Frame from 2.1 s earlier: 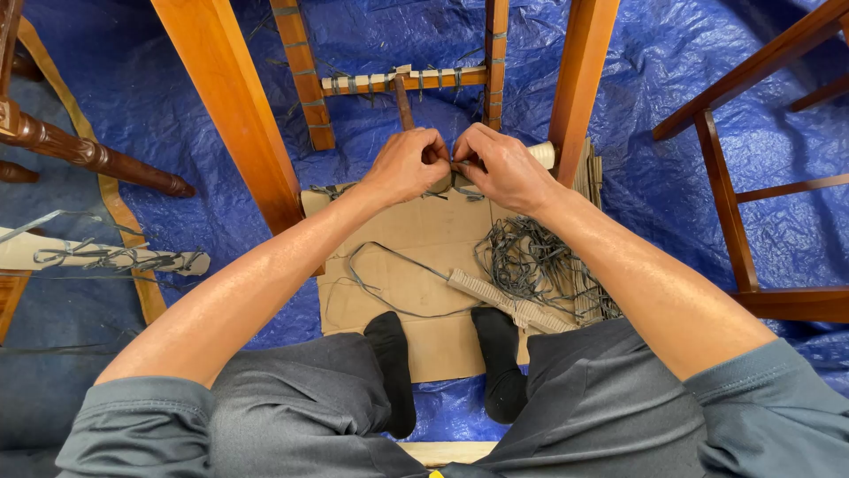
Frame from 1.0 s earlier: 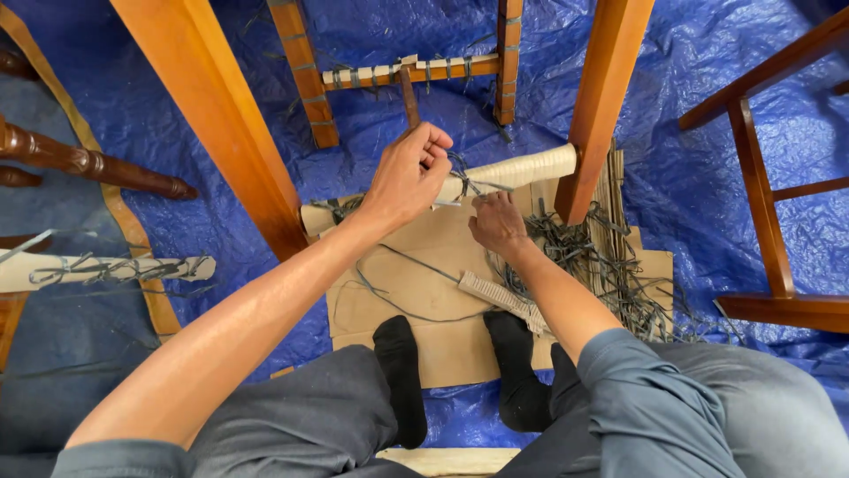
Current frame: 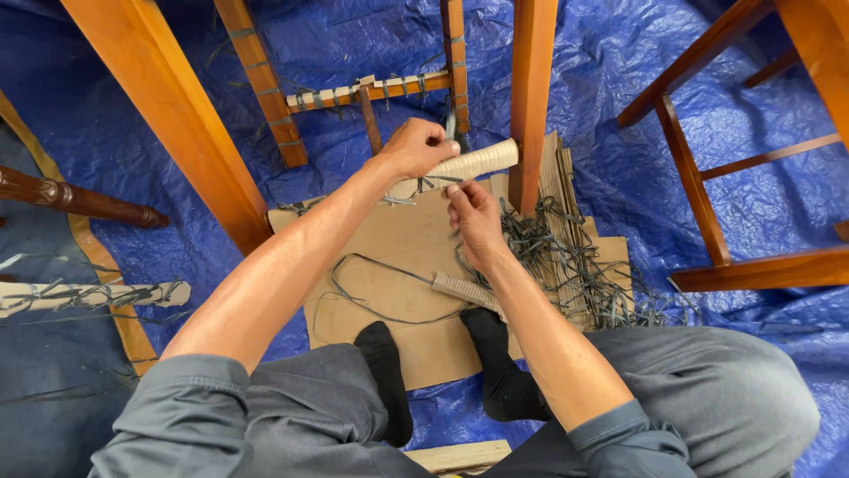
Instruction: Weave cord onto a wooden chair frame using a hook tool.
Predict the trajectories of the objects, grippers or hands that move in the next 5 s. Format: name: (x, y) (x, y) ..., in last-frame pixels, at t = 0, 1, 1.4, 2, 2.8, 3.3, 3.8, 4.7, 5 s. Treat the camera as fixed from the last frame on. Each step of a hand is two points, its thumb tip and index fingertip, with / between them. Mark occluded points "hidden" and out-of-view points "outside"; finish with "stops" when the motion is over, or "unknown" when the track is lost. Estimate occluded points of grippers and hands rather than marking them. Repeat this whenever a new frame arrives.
short grey cord piece: (448, 166) (454, 135) (449, 114) (464, 118) (454, 122) (450, 148) (448, 150) (449, 135) (450, 134)
left hand: (457, 149)/(443, 156) (455, 139)/(457, 129) (449, 117)/(437, 120) (449, 124)/(441, 123) (445, 121)/(437, 127) (441, 111)/(431, 131) (448, 106)/(441, 124) (459, 104)/(449, 104) (426, 132)/(447, 115)
right hand: (451, 188)/(448, 192) (450, 84)/(450, 99) (441, 60)/(443, 87) (489, 40)/(484, 70) (479, 41)/(475, 79) (447, 168)/(438, 177) (469, 197)/(467, 193) (449, 132)/(439, 135) (446, 128)/(451, 143)

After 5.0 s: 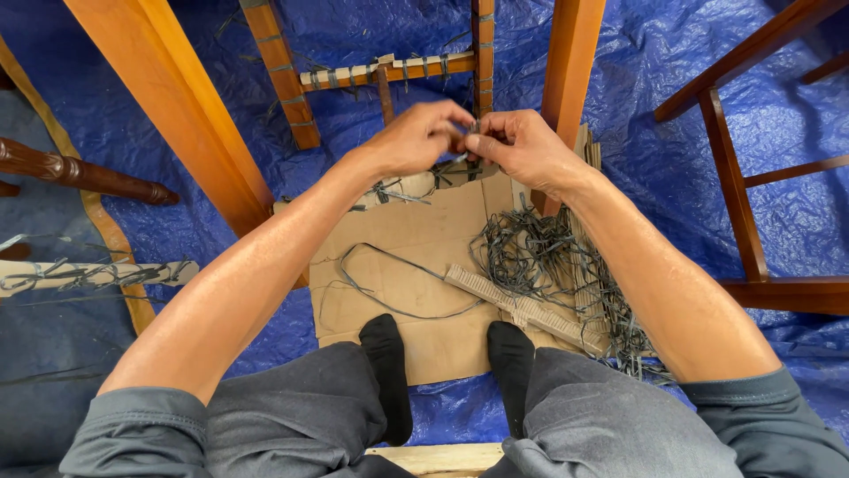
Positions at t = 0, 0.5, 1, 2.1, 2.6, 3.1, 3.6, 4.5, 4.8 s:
left hand: (446, 141)/(471, 124) (466, 148)/(481, 145) (445, 123)/(442, 126) (458, 119)/(457, 116) (445, 156)/(453, 145) (460, 172)/(452, 164) (461, 148)/(454, 144) (458, 162)/(448, 161) (442, 144)/(438, 132)
right hand: (468, 141)/(472, 156) (484, 152)/(480, 143) (484, 171)/(495, 177) (473, 150)/(464, 141) (463, 144)/(468, 139) (468, 136)/(470, 134) (463, 139)/(464, 139) (461, 148)/(463, 155) (461, 151)/(468, 163)

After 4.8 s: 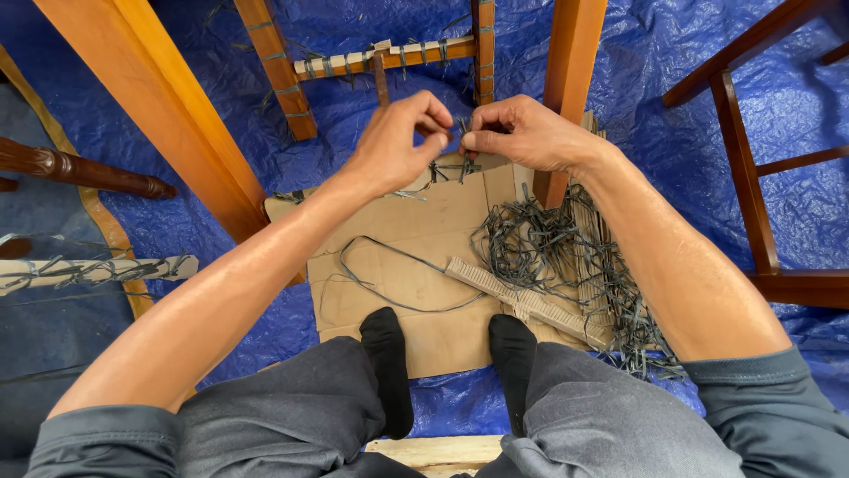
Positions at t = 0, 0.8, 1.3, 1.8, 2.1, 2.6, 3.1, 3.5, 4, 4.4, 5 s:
short grey cord piece: hidden hidden hidden hidden hidden hidden (531, 242) (600, 180) (480, 167) (482, 150) (481, 119)
left hand: (445, 137)/(441, 125) (459, 143)/(453, 123) (456, 143)/(458, 139) (462, 140)/(455, 138) (459, 135)/(458, 121) (456, 136)/(454, 125) (453, 134)/(452, 124) (454, 120)/(453, 119) (491, 115)/(461, 146) (487, 110)/(476, 117) (486, 117)/(473, 121)
right hand: (465, 144)/(473, 156) (477, 149)/(472, 131) (479, 143)/(473, 135) (492, 158)/(498, 153) (550, 199)/(558, 205) (533, 253)/(534, 258) (536, 235)/(532, 227) (601, 191)/(598, 198) (497, 153)/(489, 149) (503, 159)/(494, 164) (483, 172)/(504, 136)

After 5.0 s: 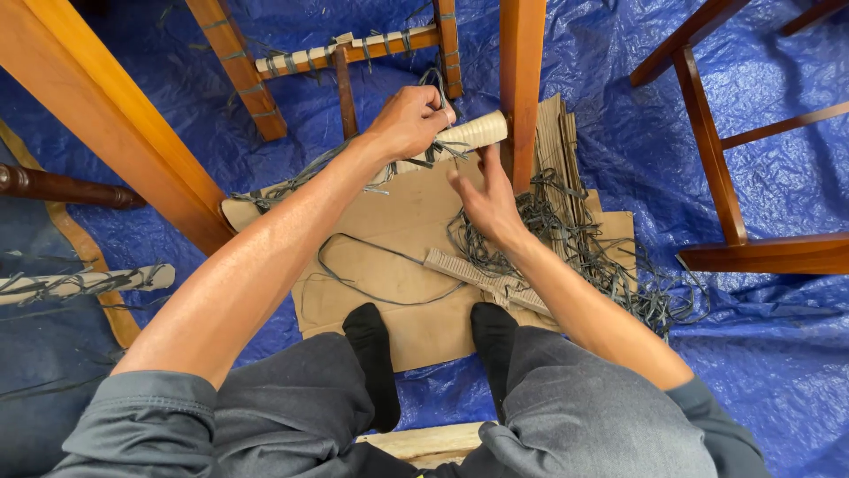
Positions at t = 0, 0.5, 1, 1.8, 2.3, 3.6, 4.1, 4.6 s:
short grey cord piece: (448, 117) (459, 126) (458, 101) (459, 128) (458, 129) (473, 140) (487, 129) (475, 120)
left hand: (453, 115)/(441, 119) (458, 89)/(453, 96) (457, 138)/(451, 125) (453, 91)/(440, 103) (458, 86)/(453, 87) (462, 87)/(457, 90) (488, 132)/(489, 126) (481, 101)/(473, 94)
right hand: (453, 169)/(472, 133) (489, 168)/(484, 184) (468, 51)/(462, 63) (451, 153)/(453, 129) (481, 170)/(485, 169) (481, 223)/(481, 231) (511, 105)/(506, 124) (483, 123)/(483, 131)

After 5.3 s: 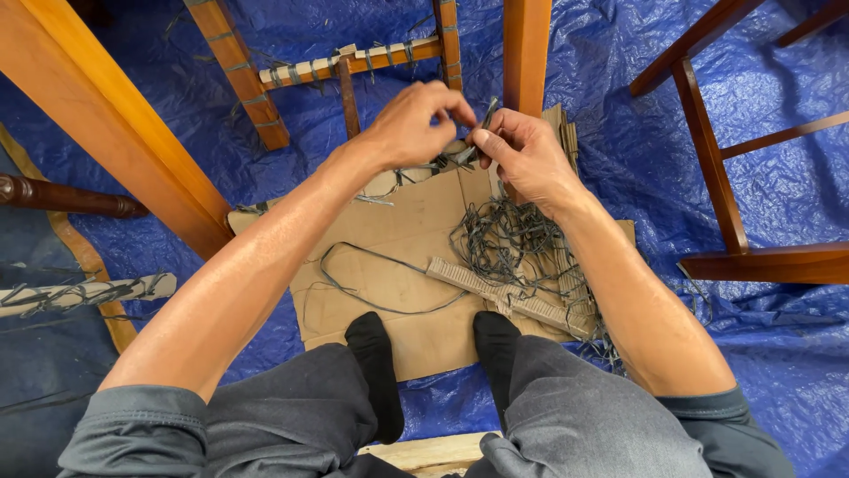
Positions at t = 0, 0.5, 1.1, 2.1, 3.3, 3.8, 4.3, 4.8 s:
short grey cord piece: (480, 133) (482, 138) (469, 140) (482, 119) (475, 132) (478, 136) (481, 142) (461, 137)
left hand: (454, 128)/(467, 123) (483, 113)/(457, 140) (452, 109)/(447, 122) (472, 123)/(472, 107) (462, 138)/(458, 101) (465, 127)/(471, 120) (466, 131)/(459, 125) (414, 116)/(420, 92)
right hand: (476, 135)/(479, 147) (478, 141)/(484, 132) (482, 170)/(490, 173) (474, 120)/(473, 140) (473, 138)/(484, 129) (477, 135)/(484, 130) (481, 148)/(491, 142) (563, 149)/(570, 143)

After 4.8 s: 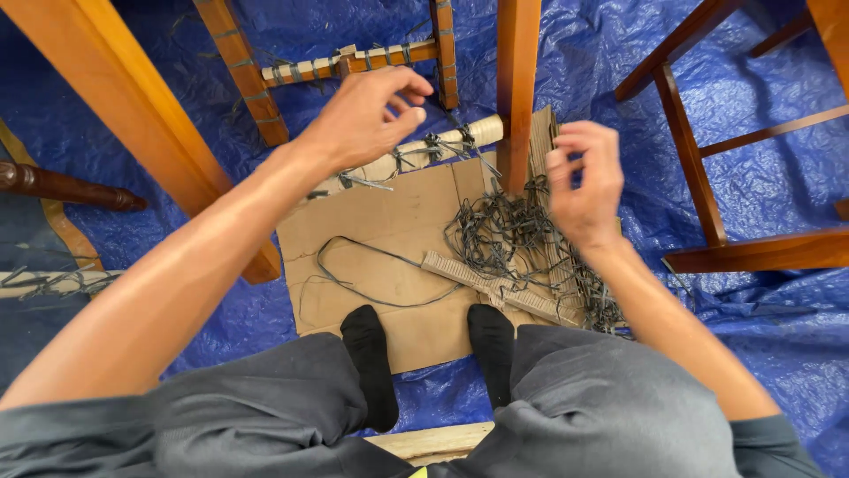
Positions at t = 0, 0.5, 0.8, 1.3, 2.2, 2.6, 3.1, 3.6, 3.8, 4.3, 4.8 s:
tangled bundle of grey cords: (507, 236) (507, 236) (507, 236) (507, 236) (507, 236) (507, 236) (507, 236) (507, 236) (507, 236) (467, 254) (463, 268)
wide corrugated cardboard strip: (548, 207) (548, 207) (548, 207) (548, 207) (548, 207) (548, 207) (548, 207) (548, 207) (543, 208) (506, 242) (546, 227)
left hand: (419, 113)/(425, 92) (192, 186)/(199, 174) (216, 297)/(217, 288) (347, 320)/(352, 312) (332, 320)/(336, 310) (363, 325)/(370, 308) (375, 320)/(380, 302) (379, 315)/(383, 300) stops
right hand: (554, 147)/(561, 143) (530, 191)/(544, 186) (519, 293)/(529, 272) (544, 301)/(558, 280) (589, 254)/(596, 236) (560, 290)/(565, 288) (511, 293)/(509, 273) (572, 265)/(576, 257) (554, 277)/(575, 275) (510, 275)/(521, 259) (544, 259)/(553, 253)

